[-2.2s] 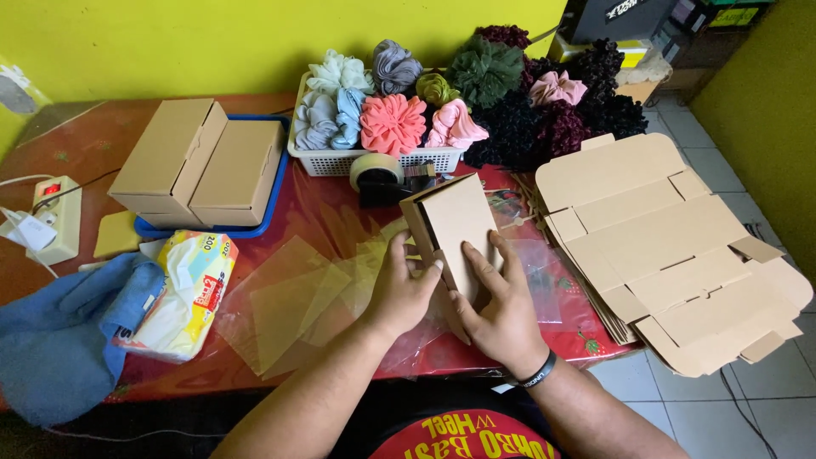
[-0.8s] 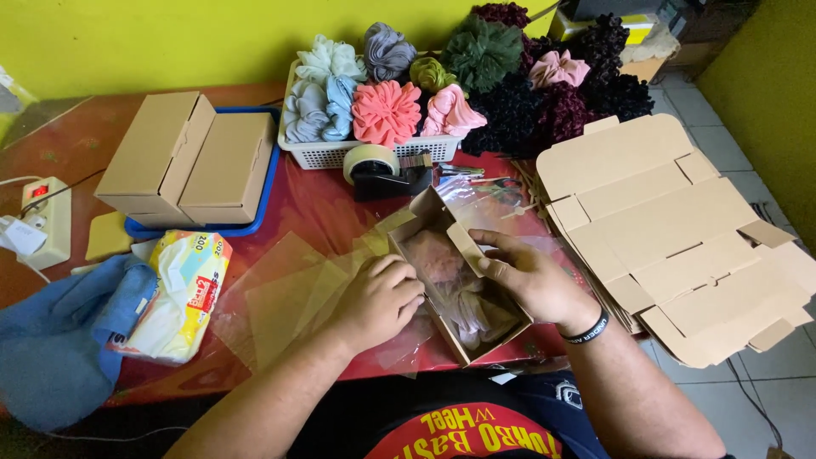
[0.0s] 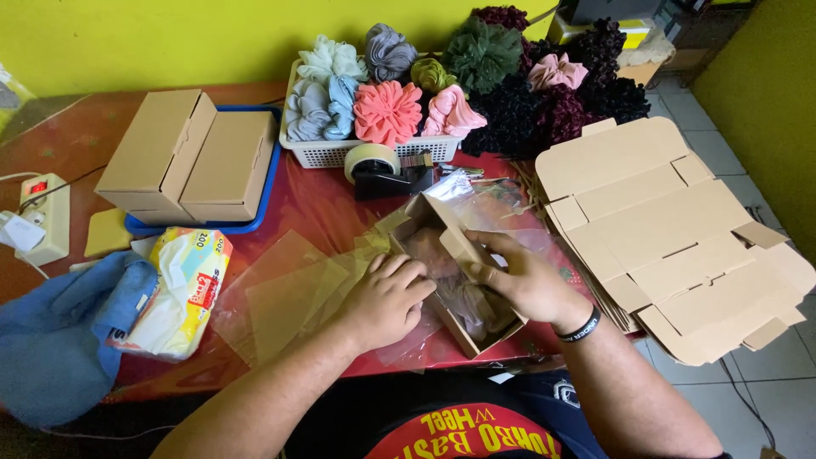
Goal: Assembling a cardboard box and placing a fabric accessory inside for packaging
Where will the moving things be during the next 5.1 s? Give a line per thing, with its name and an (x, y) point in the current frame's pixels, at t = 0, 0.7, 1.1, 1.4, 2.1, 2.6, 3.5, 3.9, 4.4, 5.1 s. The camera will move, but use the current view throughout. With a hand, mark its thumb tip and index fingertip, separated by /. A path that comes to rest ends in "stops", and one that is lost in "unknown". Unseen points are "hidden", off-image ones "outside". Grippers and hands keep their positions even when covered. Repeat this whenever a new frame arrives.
left hand: (415, 302)/(431, 287) (425, 300)/(429, 299) (428, 302)/(433, 289) (434, 298)/(434, 290) (435, 296)/(434, 289) (437, 300)/(433, 293) (431, 301)/(435, 287) (437, 301)/(437, 288) (438, 297)/(445, 279) (414, 280)/(419, 271)
right hand: (470, 270)/(463, 231) (450, 289)/(452, 239) (455, 286)/(457, 237) (454, 287)/(457, 240) (455, 287)/(456, 237) (456, 284)/(456, 239) (459, 273)/(459, 234) (456, 274)/(460, 237) (459, 300)/(461, 239) (465, 296)/(450, 243)

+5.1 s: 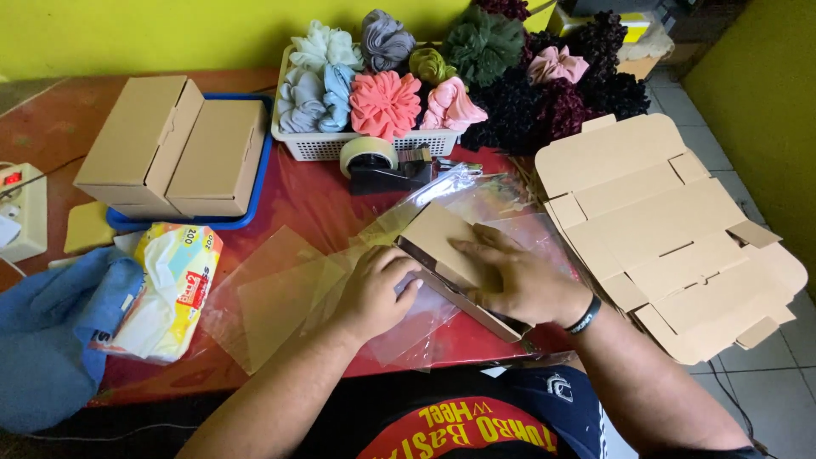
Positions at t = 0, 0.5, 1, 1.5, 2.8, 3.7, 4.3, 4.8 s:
brown cardboard box with fabric accessory: (464, 268) (481, 261) (512, 248) (502, 248) (492, 248) (484, 241) stops
left hand: (413, 279)/(418, 270) (416, 262)/(402, 220) (455, 280)/(463, 233) (443, 273)/(448, 225) (438, 263)/(438, 221) (477, 272)/(477, 249) (473, 270)/(477, 246) (470, 264)/(476, 249)
right hand: (467, 297)/(451, 242) (477, 342)/(468, 311) (521, 281)/(522, 282) (516, 285)/(516, 285) (498, 286)/(508, 282) (533, 261)/(541, 230) (538, 264)/(544, 232) (537, 268)/(543, 236)

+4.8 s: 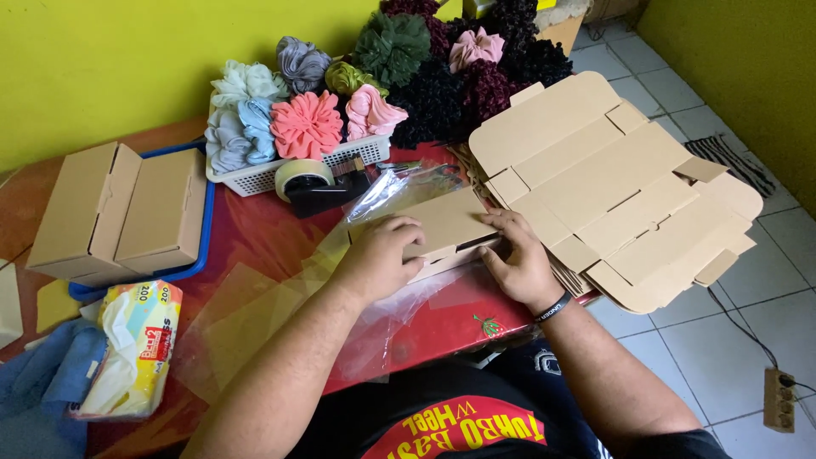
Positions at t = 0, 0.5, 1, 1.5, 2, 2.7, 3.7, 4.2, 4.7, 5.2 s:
brown cardboard box with fabric accessory: (426, 236) (427, 238) (420, 239) (414, 240) (415, 242) (377, 274) (368, 257) (371, 259) (372, 274) (372, 281)
left hand: (417, 260)/(419, 244) (390, 258)/(395, 236) (382, 287)/(381, 260) (423, 290)/(435, 253) (374, 280)/(339, 246) (363, 290)/(358, 252) (359, 294)/(353, 259) (308, 296)/(295, 265) (359, 311)/(345, 270) (298, 292)/(274, 267)
right hand: (482, 249)/(481, 217) (481, 249)/(481, 217) (479, 244)/(476, 222) (473, 251)/(472, 224) (469, 244)/(476, 207) (385, 279)/(382, 239) (397, 284)/(387, 236) (446, 240)/(451, 210) (388, 298)/(379, 250) (454, 253)/(464, 227)

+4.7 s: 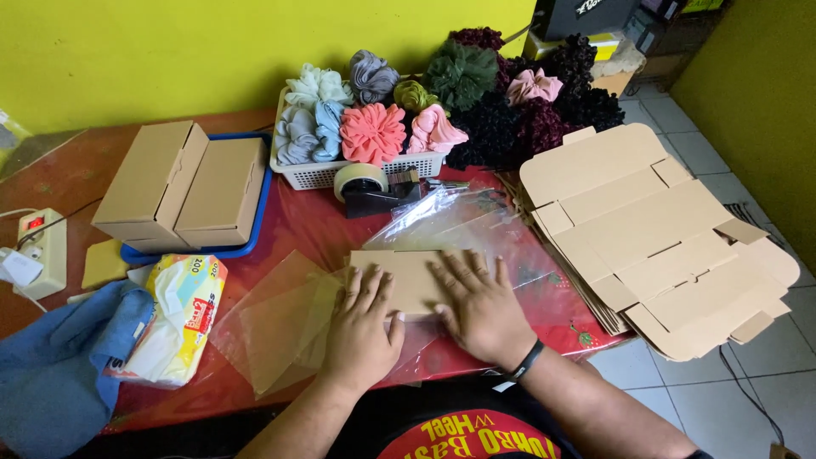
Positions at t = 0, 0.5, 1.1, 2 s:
brown cardboard box with fabric accessory: (418, 282) (420, 288) (427, 296) (422, 280)
left hand: (400, 315)/(392, 274) (348, 288)/(332, 260) (367, 295)/(367, 282) (388, 304)/(345, 263)
right hand: (432, 307)/(428, 260) (501, 274)/(513, 251) (490, 284)/(482, 267) (467, 299)/(501, 241)

